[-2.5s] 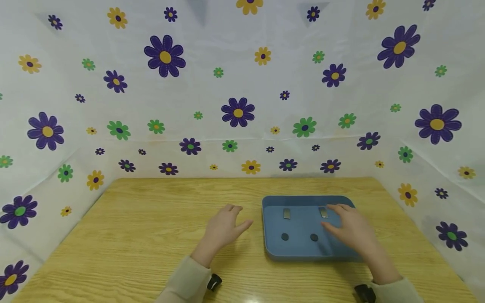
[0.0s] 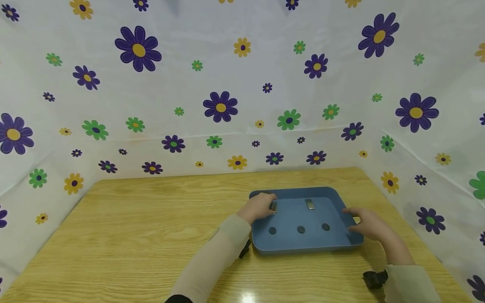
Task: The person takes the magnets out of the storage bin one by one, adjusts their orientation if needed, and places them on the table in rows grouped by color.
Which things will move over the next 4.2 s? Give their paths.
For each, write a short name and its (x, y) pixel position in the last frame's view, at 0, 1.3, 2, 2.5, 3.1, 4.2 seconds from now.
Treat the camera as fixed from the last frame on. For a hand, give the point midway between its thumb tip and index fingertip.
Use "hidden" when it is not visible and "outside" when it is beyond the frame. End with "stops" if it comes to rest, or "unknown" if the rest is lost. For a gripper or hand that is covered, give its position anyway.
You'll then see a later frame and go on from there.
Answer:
silver rectangular magnet: (274, 206) (275, 207) (275, 206) (274, 200) (250, 194) (233, 204)
left hand: (277, 204) (276, 206) (278, 205) (276, 200) (254, 192) (237, 202)

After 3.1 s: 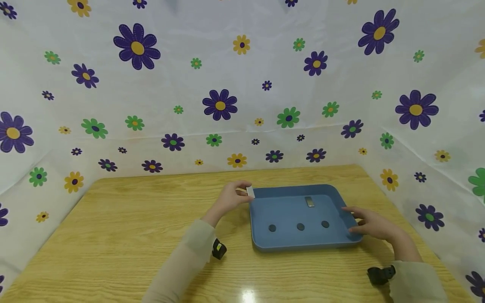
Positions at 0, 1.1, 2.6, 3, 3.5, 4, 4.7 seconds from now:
silver rectangular magnet: (250, 192) (233, 202) stops
left hand: (254, 190) (237, 200) (236, 204) (235, 202) (237, 193) (246, 191) (263, 191)

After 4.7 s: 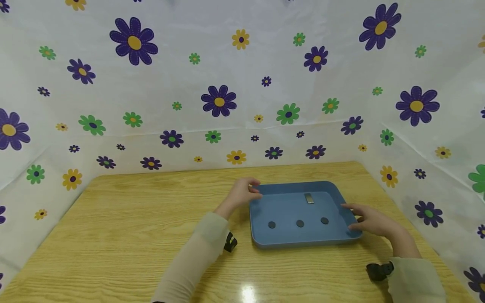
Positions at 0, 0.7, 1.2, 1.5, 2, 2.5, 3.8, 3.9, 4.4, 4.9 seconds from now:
left hand: (262, 188) (273, 192) (282, 195) (287, 191) (298, 185) (302, 185) (310, 197) (311, 200) (311, 204) (309, 204)

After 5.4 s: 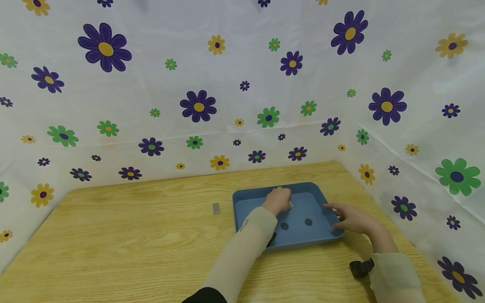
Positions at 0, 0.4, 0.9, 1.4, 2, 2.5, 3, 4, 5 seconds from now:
silver rectangular magnet: (291, 204) (290, 202) (291, 202) (292, 200) (296, 193) (300, 181) (293, 182) (231, 193) (194, 203)
left hand: (290, 203) (291, 202) (292, 199) (293, 198) (299, 193) (303, 182) (295, 182) (236, 191) (199, 201)

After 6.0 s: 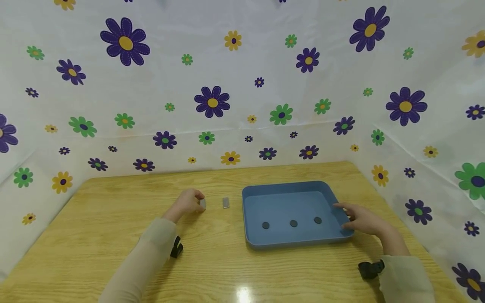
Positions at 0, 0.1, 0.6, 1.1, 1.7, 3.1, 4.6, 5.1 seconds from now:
left hand: (208, 201) (207, 202) (207, 202) (208, 203) (207, 204) (241, 200) (269, 219) (268, 223)

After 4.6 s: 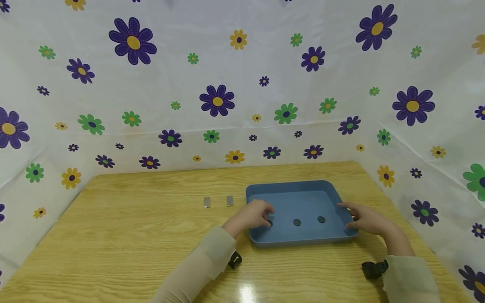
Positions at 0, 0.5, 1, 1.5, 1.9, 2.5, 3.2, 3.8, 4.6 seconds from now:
black round magnet: (270, 223) (270, 223) (270, 223) (269, 222) (269, 222) (267, 221) (269, 218) (260, 203) (229, 211)
left hand: (273, 217) (271, 221) (273, 225) (272, 225) (271, 224) (270, 224) (272, 218) (263, 203) (233, 211)

